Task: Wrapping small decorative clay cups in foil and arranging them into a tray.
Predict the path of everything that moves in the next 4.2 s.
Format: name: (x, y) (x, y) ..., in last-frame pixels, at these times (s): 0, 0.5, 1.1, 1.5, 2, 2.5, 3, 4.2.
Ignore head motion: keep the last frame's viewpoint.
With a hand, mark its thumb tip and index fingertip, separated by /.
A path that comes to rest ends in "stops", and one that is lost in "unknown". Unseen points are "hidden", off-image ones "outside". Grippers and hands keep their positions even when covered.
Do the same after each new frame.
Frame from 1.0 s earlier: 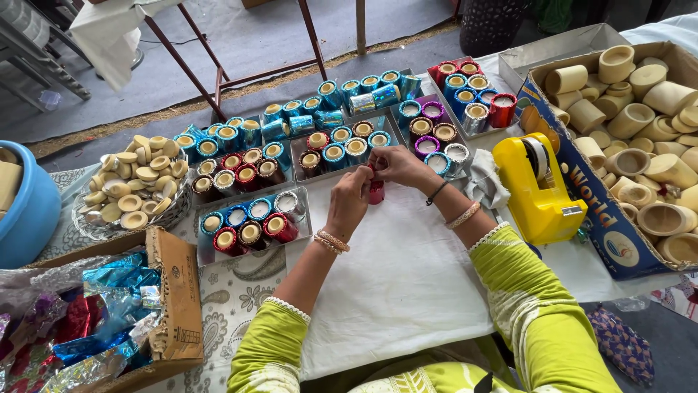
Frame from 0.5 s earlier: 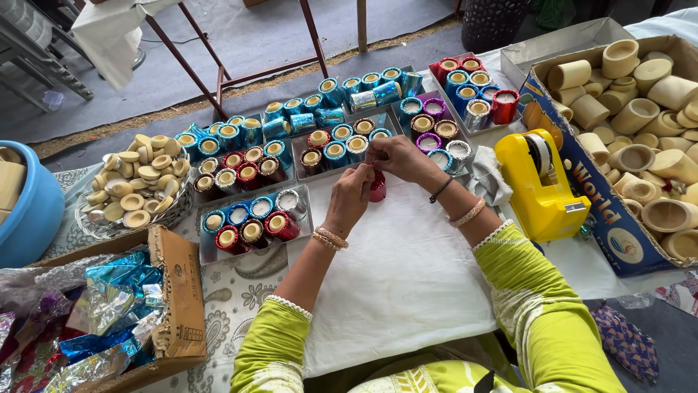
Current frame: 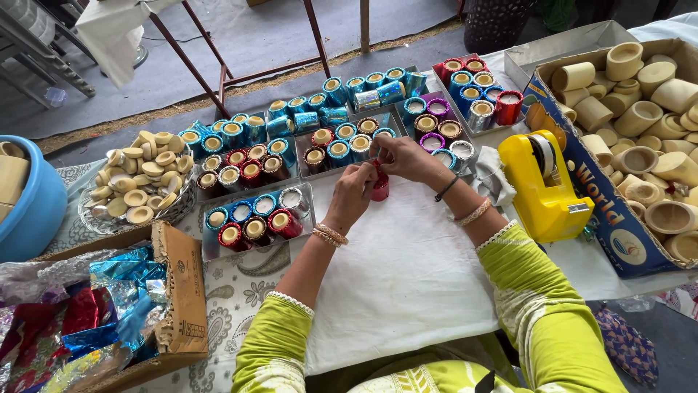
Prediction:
left hand: (372, 182)/(372, 175) (373, 181)/(373, 174) (375, 186)/(383, 175) (372, 178)/(376, 169) (373, 180)/(372, 166) (372, 181)/(371, 164) (373, 182)/(369, 162) (376, 180)/(376, 164)
right hand: (378, 169)/(374, 154) (377, 171)/(378, 154) (378, 170)/(380, 153) (380, 167)/(379, 153) (374, 172)/(372, 155) (372, 176)/(369, 164) (372, 177)/(374, 168) (384, 174)/(380, 166)

